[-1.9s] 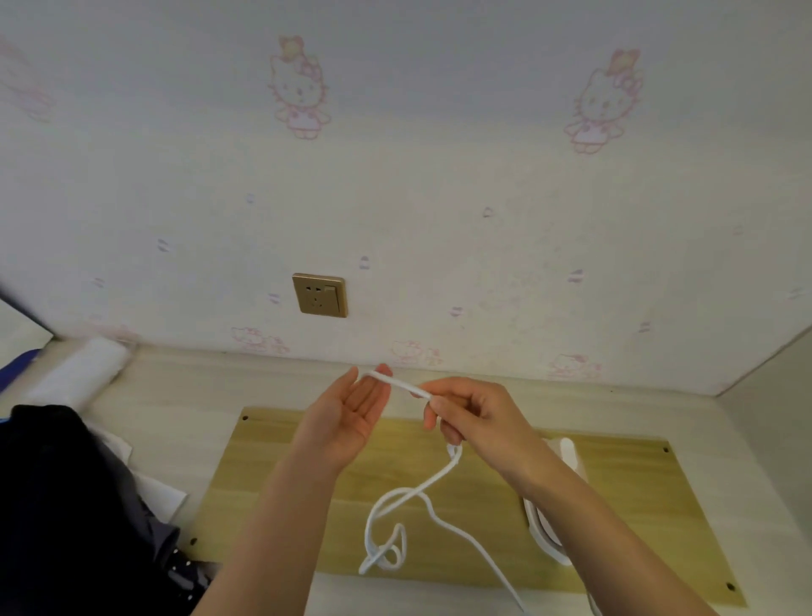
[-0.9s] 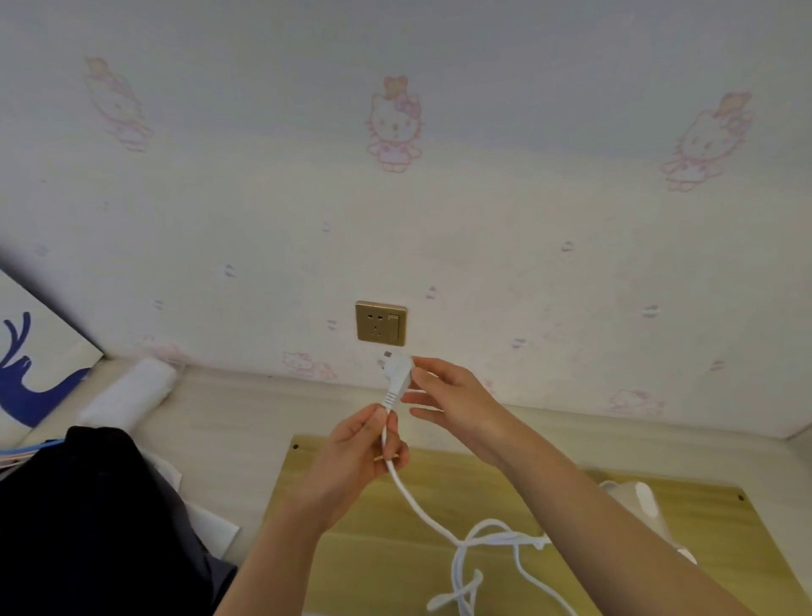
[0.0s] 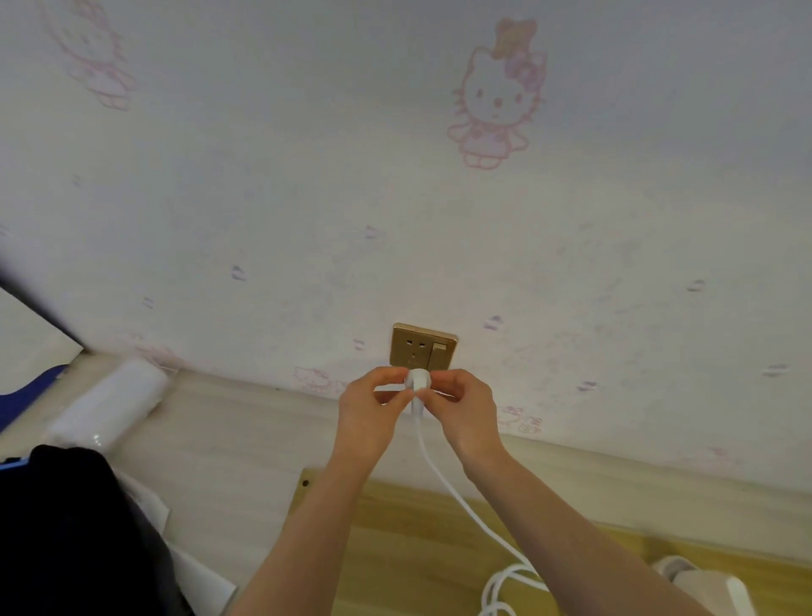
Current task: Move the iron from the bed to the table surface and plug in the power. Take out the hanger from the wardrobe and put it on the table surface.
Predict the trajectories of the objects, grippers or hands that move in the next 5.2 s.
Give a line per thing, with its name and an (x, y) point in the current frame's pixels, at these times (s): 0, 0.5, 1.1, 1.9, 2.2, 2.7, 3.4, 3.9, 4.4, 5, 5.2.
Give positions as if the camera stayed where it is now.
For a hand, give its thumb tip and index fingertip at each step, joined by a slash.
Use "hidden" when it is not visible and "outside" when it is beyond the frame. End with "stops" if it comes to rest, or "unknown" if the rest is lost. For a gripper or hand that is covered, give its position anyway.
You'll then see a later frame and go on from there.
white power plug with cord: (419, 380) (413, 377) (413, 366) (411, 365) (411, 365) (411, 365) (411, 365) hidden hidden hidden hidden
left hand: (412, 386)/(412, 370) (403, 384)/(404, 364) (400, 376)/(405, 353) (397, 401)/(399, 383) (417, 479)/(425, 457) outside outside unknown
right hand: (418, 387)/(427, 375) (414, 384)/(421, 373) (421, 377)/(422, 367) (432, 412)/(439, 390) (488, 495)/(487, 465) outside unknown

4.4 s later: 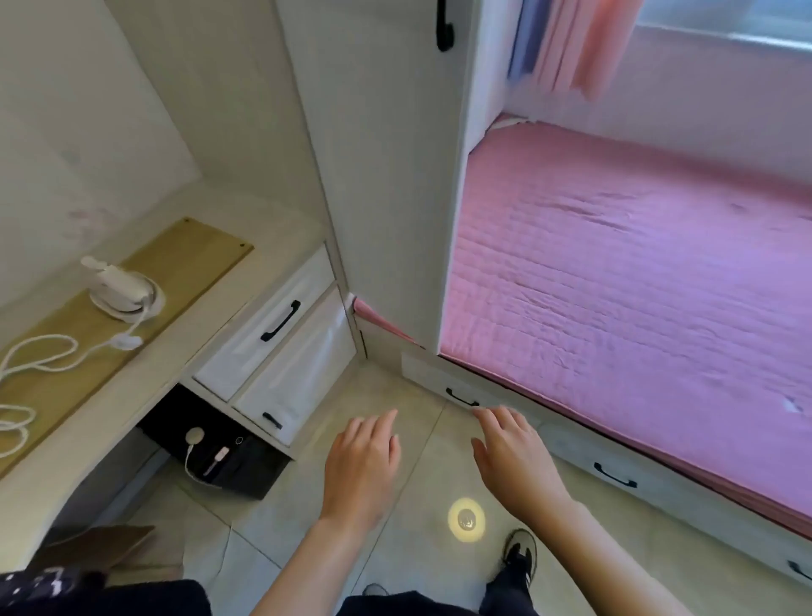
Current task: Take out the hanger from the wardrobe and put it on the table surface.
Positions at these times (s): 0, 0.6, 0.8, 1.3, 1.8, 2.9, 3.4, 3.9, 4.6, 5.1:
left hand: (394, 442)/(393, 416) (544, 352)/(535, 334) (548, 309)/(538, 289) (515, 208)/(502, 179) (454, 177)/(436, 148) outside outside outside outside outside
right hand: (475, 449)/(475, 421) (605, 359)/(597, 336) (596, 317)/(590, 294) (542, 200)/(536, 180) (476, 148)/(463, 126) outside outside outside outside outside

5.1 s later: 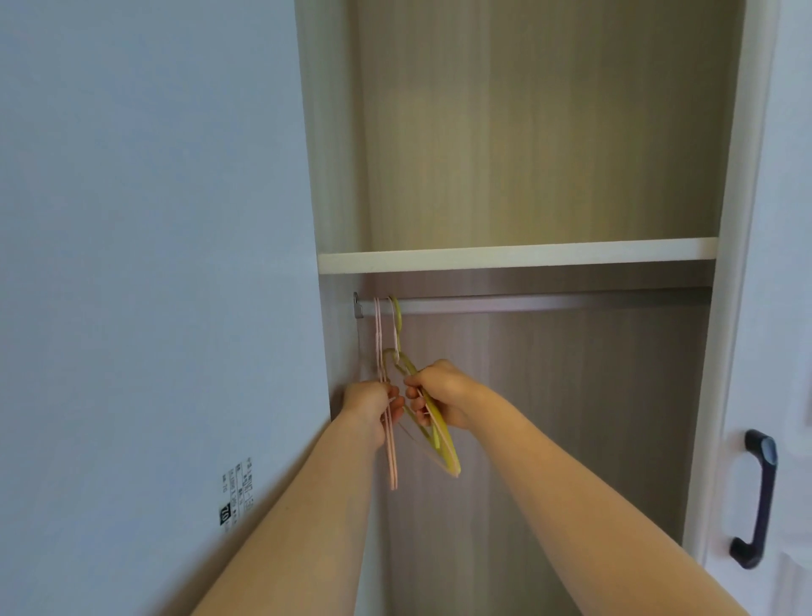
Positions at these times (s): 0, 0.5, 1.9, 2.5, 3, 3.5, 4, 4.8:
bunch of pink and yellow-green hangers: (409, 400) (426, 384) outside outside outside hidden hidden hidden
white wardrobe door with black handle: (152, 318) (152, 318) (152, 318) (152, 318) (152, 318) (152, 318) outside outside
left hand: (385, 393)/(395, 387) (409, 380)/(412, 372) outside outside outside unknown
right hand: (413, 386)/(408, 391) (441, 365)/(429, 367) outside outside unknown

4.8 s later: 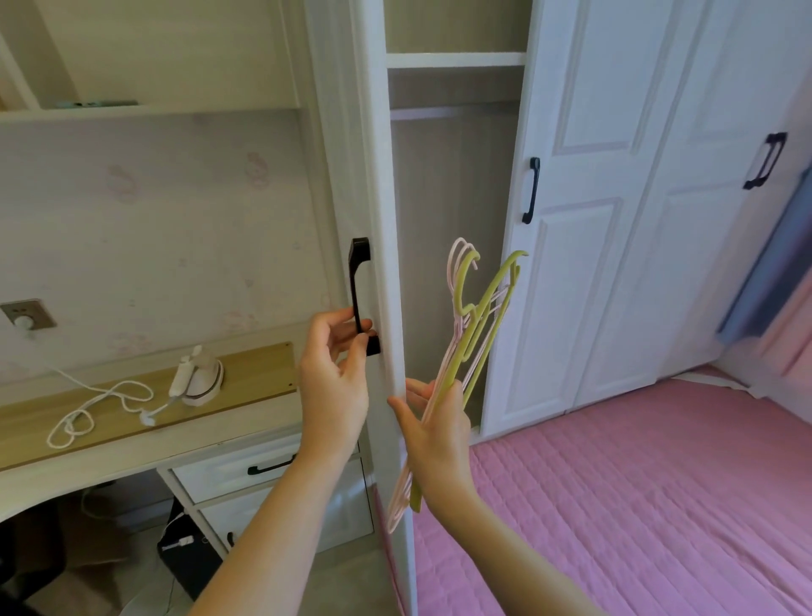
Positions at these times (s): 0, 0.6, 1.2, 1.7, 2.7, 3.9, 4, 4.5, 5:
bunch of pink and yellow-green hangers: (459, 362) (539, 342) (579, 309) (562, 260) (530, 236) (530, 265) (524, 285) (459, 420) (360, 516)
white wardrobe door with black handle: (370, 273) (419, 246) (436, 211) (424, 191) (409, 195) (426, 220) stops
left hand: (360, 335)/(357, 315) (469, 307)/(465, 293) (506, 272)/(510, 256) (452, 251)/(474, 223) (442, 228)/(464, 209) (476, 257)/(485, 253) (482, 266)/(493, 267) (420, 368)/(446, 375) (340, 511)/(342, 464)
right hand: (395, 395)/(416, 386) (496, 355)/(505, 362) (534, 315)/(546, 332) (515, 271)/(530, 275) (486, 243)/(504, 243) (520, 271)/(511, 281) (515, 287)/(506, 301) (457, 442)/(458, 463) (356, 532)/(364, 556)

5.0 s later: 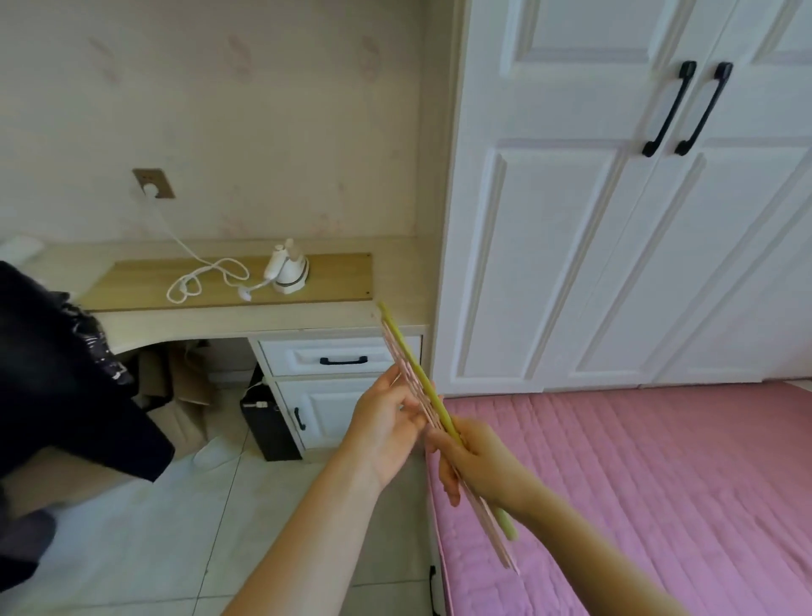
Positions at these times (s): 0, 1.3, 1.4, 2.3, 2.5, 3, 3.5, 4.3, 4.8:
bunch of pink and yellow-green hangers: (438, 417) (282, 319) (297, 306) (366, 254) (369, 254) (377, 251) (380, 250) (377, 267) (377, 268)
left hand: (419, 406)/(427, 366) (276, 291)/(269, 291) (289, 282)/(279, 283) (365, 238)/(362, 241) (367, 247)/(365, 246) (373, 248)/(372, 245) (347, 240)/(350, 240) (343, 264)/(343, 264) (344, 268)/(341, 267)
right hand: (432, 429)/(435, 452) (285, 326)/(284, 337) (301, 316)/(301, 323) (368, 262)/(365, 266) (367, 265)/(364, 268) (374, 271)/(375, 277) (383, 278)/(383, 283) (374, 297)/(378, 294) (380, 299)/(382, 296)

